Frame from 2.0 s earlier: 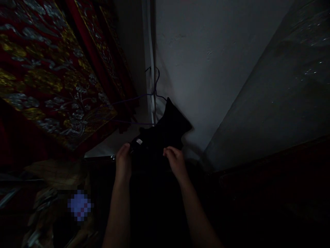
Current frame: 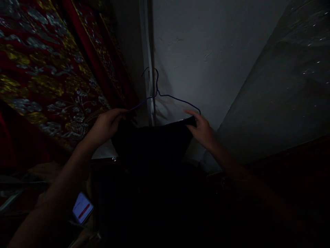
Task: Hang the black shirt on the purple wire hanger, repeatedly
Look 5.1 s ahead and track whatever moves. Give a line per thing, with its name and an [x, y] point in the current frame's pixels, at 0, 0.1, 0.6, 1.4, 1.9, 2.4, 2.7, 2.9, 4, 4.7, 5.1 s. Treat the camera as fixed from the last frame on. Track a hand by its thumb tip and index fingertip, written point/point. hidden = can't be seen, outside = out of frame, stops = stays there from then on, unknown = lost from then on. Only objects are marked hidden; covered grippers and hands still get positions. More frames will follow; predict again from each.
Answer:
black shirt: [155, 169] [155, 165] [172, 158] [166, 149] [128, 197] [138, 168] [148, 155] [153, 157] [157, 161] [158, 161] [151, 161]
purple wire hanger: [159, 109] [158, 109] [160, 105] [163, 95] [115, 150] [124, 116] [147, 96] [151, 105] [151, 112] [151, 110] [150, 108]
left hand: [123, 116]/[129, 111] [123, 117]/[129, 113] [135, 108]/[137, 107] [135, 98]/[136, 92] [127, 156]/[126, 162] [123, 112]/[122, 121] [123, 108]/[127, 106] [134, 135]/[139, 133] [151, 147]/[144, 145] [146, 170]/[137, 157] [152, 167]/[149, 158]
right hand: [185, 125]/[183, 114] [189, 120]/[194, 106] unknown

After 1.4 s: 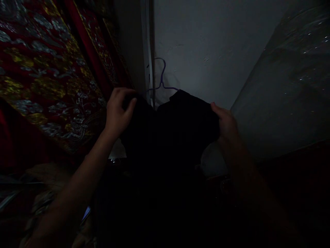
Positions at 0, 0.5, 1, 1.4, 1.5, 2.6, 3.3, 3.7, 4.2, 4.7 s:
black shirt: [165, 152] [126, 200] [137, 170] [147, 158] [152, 159] [155, 163] [156, 163] [150, 163] stops
purple wire hanger: [163, 98] [113, 152] [123, 117] [146, 99] [151, 107] [151, 114] [150, 112] stops
left hand: [135, 100]/[136, 95] [126, 158]/[125, 164] [123, 115]/[121, 123] [123, 110]/[126, 108] [133, 137]/[138, 135] [150, 149]/[143, 146] [144, 172]/[136, 159] [150, 169]/[148, 160] [155, 175]/[153, 167] [151, 172]/[149, 169]
right hand: [211, 102]/[206, 108] [167, 158]/[161, 158] [180, 113]/[176, 117] [201, 92]/[198, 104] [208, 100]/[205, 112] [200, 114]/[195, 120] unknown

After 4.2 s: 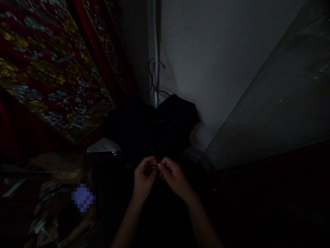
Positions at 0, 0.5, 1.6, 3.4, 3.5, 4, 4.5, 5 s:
black shirt: [154, 157] [152, 157] [144, 152] [154, 169] [154, 179] [166, 194] [166, 189] [150, 173]
left hand: [158, 168]/[156, 160] [154, 164]/[152, 162] [152, 162]/[149, 160] [124, 143]/[126, 146] [129, 146]/[131, 152] [159, 198]/[165, 199] unknown
right hand: [158, 165]/[160, 172] [155, 149]/[159, 158] [162, 117]/[159, 123] [159, 160]/[160, 168] [160, 155]/[159, 159] [170, 219]/[151, 158] [176, 150]/[177, 149] [171, 122]/[170, 124]

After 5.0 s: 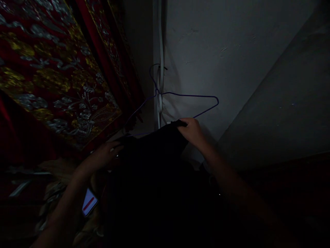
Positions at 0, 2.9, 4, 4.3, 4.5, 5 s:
black shirt: [155, 179] [167, 152] [151, 160] [150, 160] [151, 160] [160, 160]
purple wire hanger: [164, 109] [177, 96] [161, 101] stops
right hand: [176, 126]/[174, 128] [187, 115]/[202, 89] [155, 157]/[155, 161] [155, 161]/[155, 167] [161, 160]/[160, 167] [168, 135]/[165, 142]

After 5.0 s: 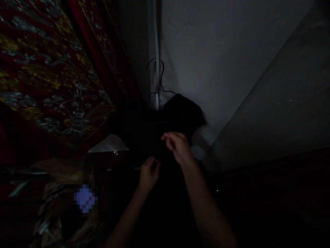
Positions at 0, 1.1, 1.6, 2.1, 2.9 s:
black shirt: [157, 158] [143, 161] [158, 166] [169, 180] [159, 167]
purple wire hanger: [160, 105] [160, 105] [160, 105] [160, 105] [167, 104]
right hand: [164, 133]/[162, 140] [158, 143]/[157, 151] [151, 155]/[155, 141] [166, 138]/[160, 140] [180, 120]/[188, 129]

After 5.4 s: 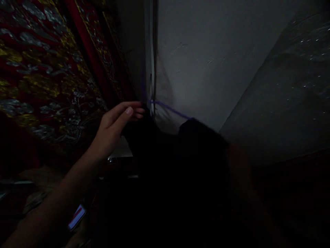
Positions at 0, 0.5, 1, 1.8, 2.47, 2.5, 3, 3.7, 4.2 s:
black shirt: [173, 176] [116, 191] [147, 157] [151, 157] [155, 162] [155, 163] [153, 161] [152, 163] [147, 161]
purple wire hanger: [157, 117] [111, 147] [140, 110] [149, 108] [148, 114] stops
left hand: [131, 107]/[140, 108] [105, 153]/[103, 150] [111, 113]/[110, 106] [133, 129]/[112, 127] [147, 155]/[149, 152] [148, 156]/[152, 153] [149, 163]/[147, 162] [152, 171]/[151, 165] [153, 162]/[153, 164]
right hand: [215, 144]/[196, 141] [171, 148]/[175, 131] [198, 98]/[192, 108] [204, 103]/[196, 109] [201, 126]/[194, 125] [202, 126]/[194, 125] [159, 163]/[159, 165] [153, 166]/[152, 174] [154, 114]/[154, 122]

